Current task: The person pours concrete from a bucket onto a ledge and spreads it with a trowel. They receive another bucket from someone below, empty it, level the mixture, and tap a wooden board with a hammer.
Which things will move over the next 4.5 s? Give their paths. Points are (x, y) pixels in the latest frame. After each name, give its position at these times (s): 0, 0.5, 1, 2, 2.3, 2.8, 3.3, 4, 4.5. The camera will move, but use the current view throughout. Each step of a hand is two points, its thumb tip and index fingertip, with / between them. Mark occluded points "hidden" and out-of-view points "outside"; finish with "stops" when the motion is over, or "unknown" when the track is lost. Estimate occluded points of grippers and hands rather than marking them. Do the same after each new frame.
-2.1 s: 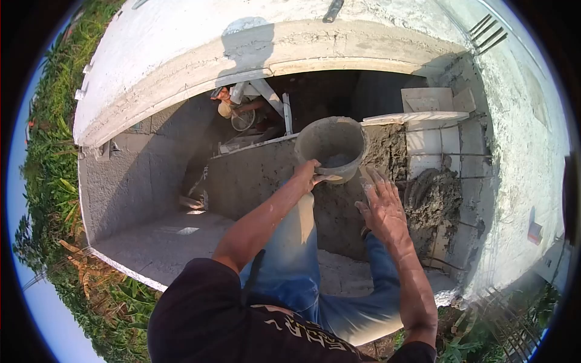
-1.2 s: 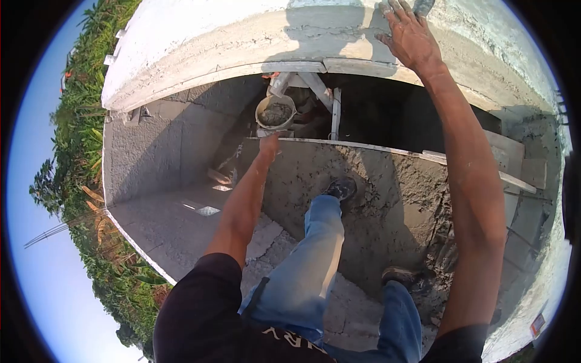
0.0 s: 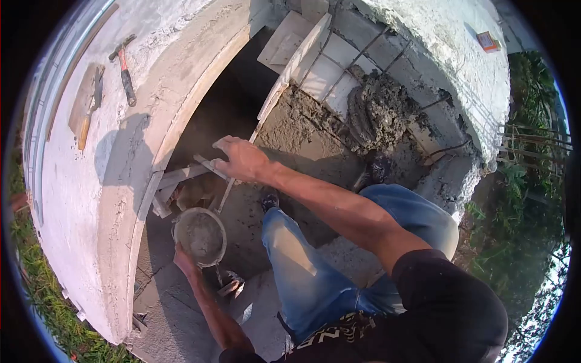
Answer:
green cement-stained bucket: (200, 237) (414, 294) (522, 188) (502, 139) (379, 187) (196, 258) (175, 266) (191, 238) (225, 186)
left hand: (177, 242)/(184, 242) outside (563, 233)/(537, 218) (520, 150)/(498, 140) (421, 191)/(391, 179) (183, 246)/(182, 244) (162, 273)/(164, 275) (83, 144)/(71, 150) (86, 129)/(78, 129)
right hand: (215, 164)/(218, 145) (352, 213)/(332, 224) (545, 210)/(534, 188) (529, 169)/(513, 152) (491, 208)/(484, 195) (461, 208)/(465, 204) (459, 199)/(465, 196) (362, 187)/(362, 168) (359, 206)/(365, 191)

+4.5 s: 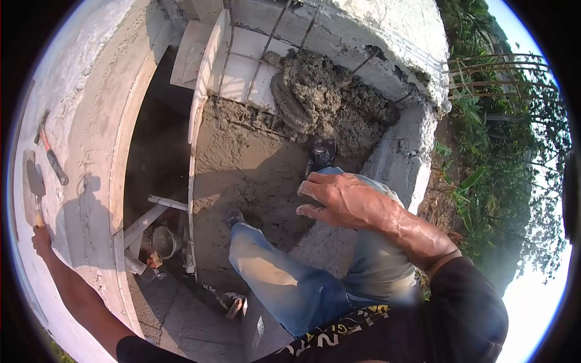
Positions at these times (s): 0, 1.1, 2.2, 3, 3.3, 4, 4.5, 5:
trowel with wooden handle: (37, 193) (326, 99) (369, 136) (299, 129) (285, 134) (334, 115) (357, 129) (386, 127)
left hand: (41, 219)/(35, 221) (98, 218)/(75, 238) (68, 207)/(53, 206) stops
right hand: (308, 209)/(310, 189) (349, 118)/(348, 123) (370, 153)/(374, 163) (285, 138)/(285, 146) (285, 162)/(292, 156) (344, 130)/(346, 135) (365, 145)/(371, 145) (391, 141)/(383, 149)

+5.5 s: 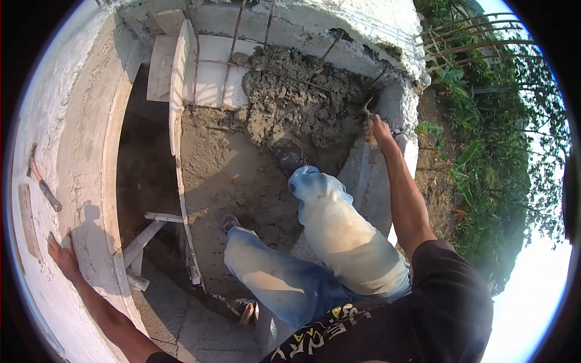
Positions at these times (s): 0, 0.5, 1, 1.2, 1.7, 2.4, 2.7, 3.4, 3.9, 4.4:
trowel with wooden handle: (368, 110) (368, 106) (350, 129) (348, 133) (341, 141) (334, 144) (321, 96) (373, 111) (364, 109) (342, 140)
right hand: (370, 115)/(366, 124) (369, 113)/(364, 122) (348, 137)/(346, 150) (350, 141)/(347, 153) (345, 148)/(345, 156) (333, 159)/(335, 164) (329, 106)/(329, 116) (381, 117)/(383, 131) (351, 121)/(355, 125) (330, 147)/(330, 152)

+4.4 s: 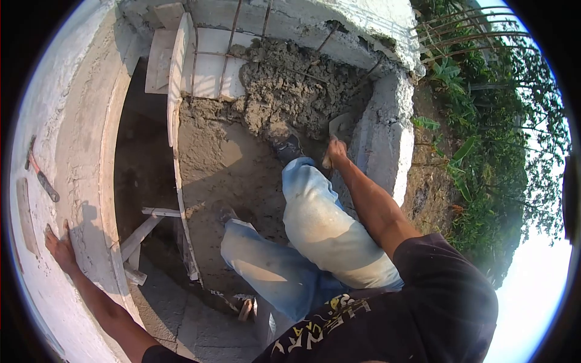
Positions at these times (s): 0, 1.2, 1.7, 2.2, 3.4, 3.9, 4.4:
trowel with wooden handle: (339, 130) (336, 144) (375, 87) (356, 105) (324, 100) (347, 89) (300, 142)
right hand: (327, 137)/(327, 142) (334, 154)/(339, 158) (371, 99)/(365, 108) (341, 126)/(345, 126) (327, 111)/(332, 119) (340, 100)/(342, 106) (314, 156)/(318, 154)

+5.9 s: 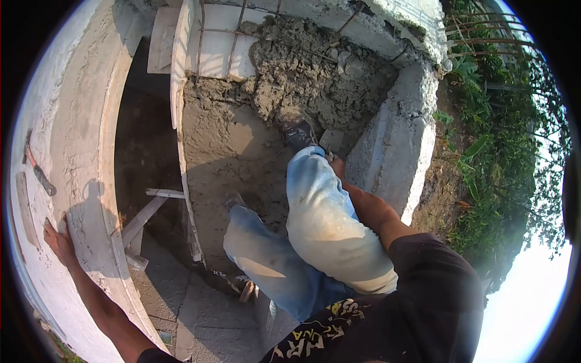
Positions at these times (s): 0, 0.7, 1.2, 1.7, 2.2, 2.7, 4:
trowel with wooden handle: (330, 143) (345, 121) (357, 115) (357, 74) (359, 75) (363, 88) (358, 84)
right hand: (324, 157)/(327, 161) (341, 124)/(346, 128) (372, 129)/(370, 133) (371, 98)/(377, 101) (350, 80)/(342, 88) (362, 97)/(359, 109) (360, 81)/(352, 85)

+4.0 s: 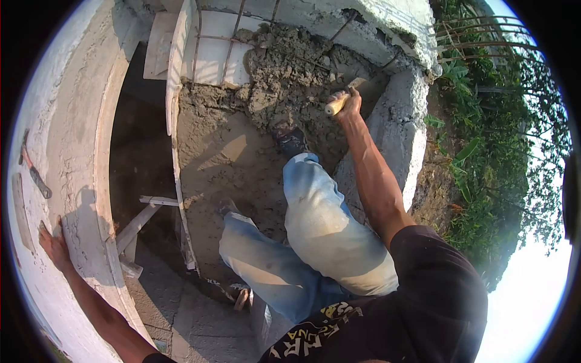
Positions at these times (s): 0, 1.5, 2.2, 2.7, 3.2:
trowel with wooden handle: (350, 91) (374, 90) (286, 53) (305, 64) (279, 71)
right hand: (352, 87)/(344, 92) (365, 94)/(360, 103) (296, 60)/(298, 76) (315, 76)/(321, 89) (296, 70)/(291, 64)

